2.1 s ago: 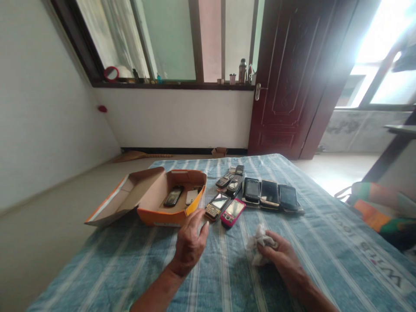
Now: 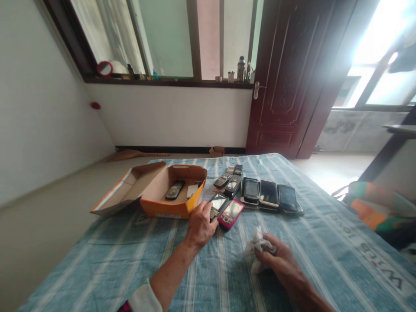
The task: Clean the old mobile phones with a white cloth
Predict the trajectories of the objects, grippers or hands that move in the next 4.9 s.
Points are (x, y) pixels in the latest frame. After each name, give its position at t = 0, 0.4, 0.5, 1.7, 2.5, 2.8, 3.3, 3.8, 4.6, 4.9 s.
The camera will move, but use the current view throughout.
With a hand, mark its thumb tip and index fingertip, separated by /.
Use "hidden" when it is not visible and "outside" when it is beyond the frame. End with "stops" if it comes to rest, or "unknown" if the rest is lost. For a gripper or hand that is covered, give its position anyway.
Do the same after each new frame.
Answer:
pink phone: (231, 214) (231, 214) (231, 214) (233, 215) (242, 234) (242, 229) (242, 225) (240, 229) stops
left hand: (212, 217)/(215, 208) (211, 215)/(213, 208) (211, 215)/(212, 209) (232, 224)/(233, 206) (240, 243)/(241, 224) (241, 238)/(242, 220) (242, 231)/(238, 215) (229, 216)/(230, 204) (230, 217)/(233, 203) (228, 220)/(230, 202)

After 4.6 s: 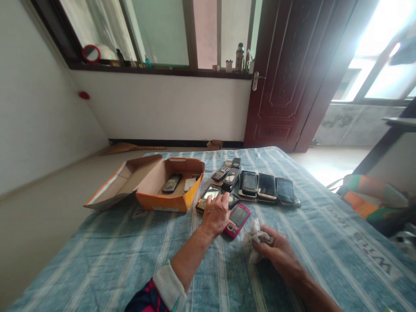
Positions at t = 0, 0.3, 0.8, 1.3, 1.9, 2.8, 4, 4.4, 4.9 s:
white cloth: (256, 239) (256, 239) (256, 239) (256, 239) (257, 239) (264, 233) (260, 231) (257, 232) (258, 225)
black keypad phone: (230, 202) (229, 205) (227, 206) (227, 206) (225, 205) (224, 209) stops
left hand: (227, 210)/(230, 196) (226, 212)/(227, 195) (227, 214)/(224, 198) (226, 214)/(224, 201) (227, 213)/(224, 205) (244, 231)/(241, 213) (257, 236)/(257, 223) (247, 232)/(256, 232) (252, 237)/(255, 224)
right hand: (251, 240)/(251, 242) (251, 240)/(252, 243) (252, 241)/(254, 243) (252, 240)/(253, 243) (252, 241)/(253, 243) (260, 232)/(260, 232) (260, 241)/(256, 228) (267, 231)/(259, 220) (267, 228)/(264, 218)

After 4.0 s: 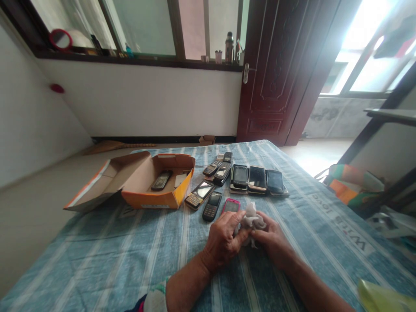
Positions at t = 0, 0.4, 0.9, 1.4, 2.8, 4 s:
white cloth: (250, 223) (247, 224) (247, 217) (241, 215) (234, 212) (245, 225)
left hand: (246, 227)/(247, 215) (237, 224)/(245, 224) (242, 229)/(244, 216) (231, 210)/(235, 214) (217, 197)/(226, 194) (227, 202)/(231, 201)
right hand: (249, 232)/(246, 220) (255, 222)/(248, 212) (256, 219)/(254, 210) (254, 224)/(253, 212) (251, 228)/(248, 231) (263, 219)/(264, 227)

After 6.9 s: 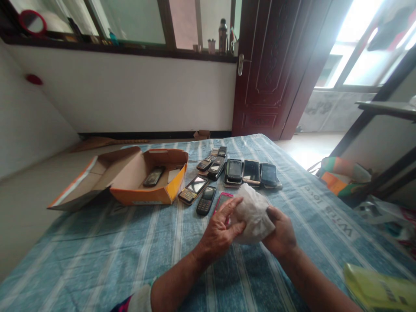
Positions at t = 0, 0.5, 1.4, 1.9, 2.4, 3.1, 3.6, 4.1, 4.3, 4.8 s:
white cloth: (251, 214) (246, 215) (241, 217) (242, 217) (243, 222) (243, 222) (247, 222) (247, 216) (246, 217) (245, 220)
left hand: (246, 224)/(241, 197) (239, 224)/(240, 207) (244, 221)/(240, 207) (241, 225)/(237, 199) (239, 226)/(244, 218) (239, 223)/(241, 218) (236, 222)/(238, 209) (244, 228)/(245, 214) (239, 226)/(242, 217) (230, 223)/(240, 217)
right hand: (264, 206)/(257, 204) (262, 202)/(257, 199) (250, 214)/(245, 215) (250, 217)/(247, 217) (249, 217)/(245, 213) (245, 223)/(242, 215) (248, 222)/(244, 215) (248, 217)/(246, 211) (249, 215)/(244, 211) (252, 210)/(243, 212)

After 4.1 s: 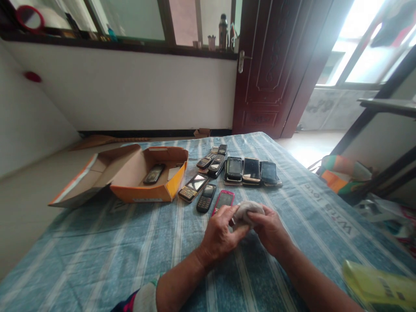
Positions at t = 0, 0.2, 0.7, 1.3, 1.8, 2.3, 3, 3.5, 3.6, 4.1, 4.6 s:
white cloth: (247, 213) (246, 214) (244, 217) (245, 217) (245, 217) (244, 215) (246, 221) (238, 224) (237, 225) (237, 240) (248, 258)
left hand: (244, 225)/(244, 211) (239, 223)/(242, 214) (230, 221)/(239, 215) (232, 221)/(240, 215) (239, 224)/(244, 213) (237, 213)/(237, 206) (238, 221)/(242, 210) (245, 235)/(240, 213) (243, 236)/(239, 214) (237, 248)/(240, 234) (252, 266)/(250, 259)
right hand: (248, 214)/(246, 208) (249, 212)/(244, 208) (251, 207)/(242, 210) (251, 209)/(242, 209) (252, 209)/(244, 209) (249, 208)/(244, 209) (249, 213)/(244, 212) (243, 219)/(238, 217) (241, 221)/(236, 217) (243, 237)/(240, 237) (258, 270)/(252, 246)

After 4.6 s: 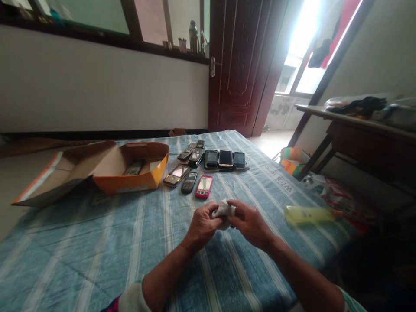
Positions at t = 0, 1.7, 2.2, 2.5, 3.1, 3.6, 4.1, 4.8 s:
white cloth: (223, 213) (221, 202) (213, 180) (215, 162) (213, 163) (207, 162) (201, 159) (196, 159)
yellow spray bottle: (311, 215) (307, 200) (254, 179) (241, 173) (235, 172) (228, 172) stops
left hand: (226, 218)/(225, 215) (222, 200)/(220, 200) (213, 177)/(210, 178) (213, 160)/(210, 162) (212, 160)/(209, 162) (206, 159)/(204, 162) (199, 156)/(197, 157) (195, 156)/(193, 157)
right hand: (230, 218)/(226, 206) (304, 185)/(330, 176) (253, 176)/(261, 163) (241, 170)/(250, 159) (233, 170)/(246, 146) (222, 167)/(227, 149) (221, 164)/(223, 149) (220, 163)/(222, 149)

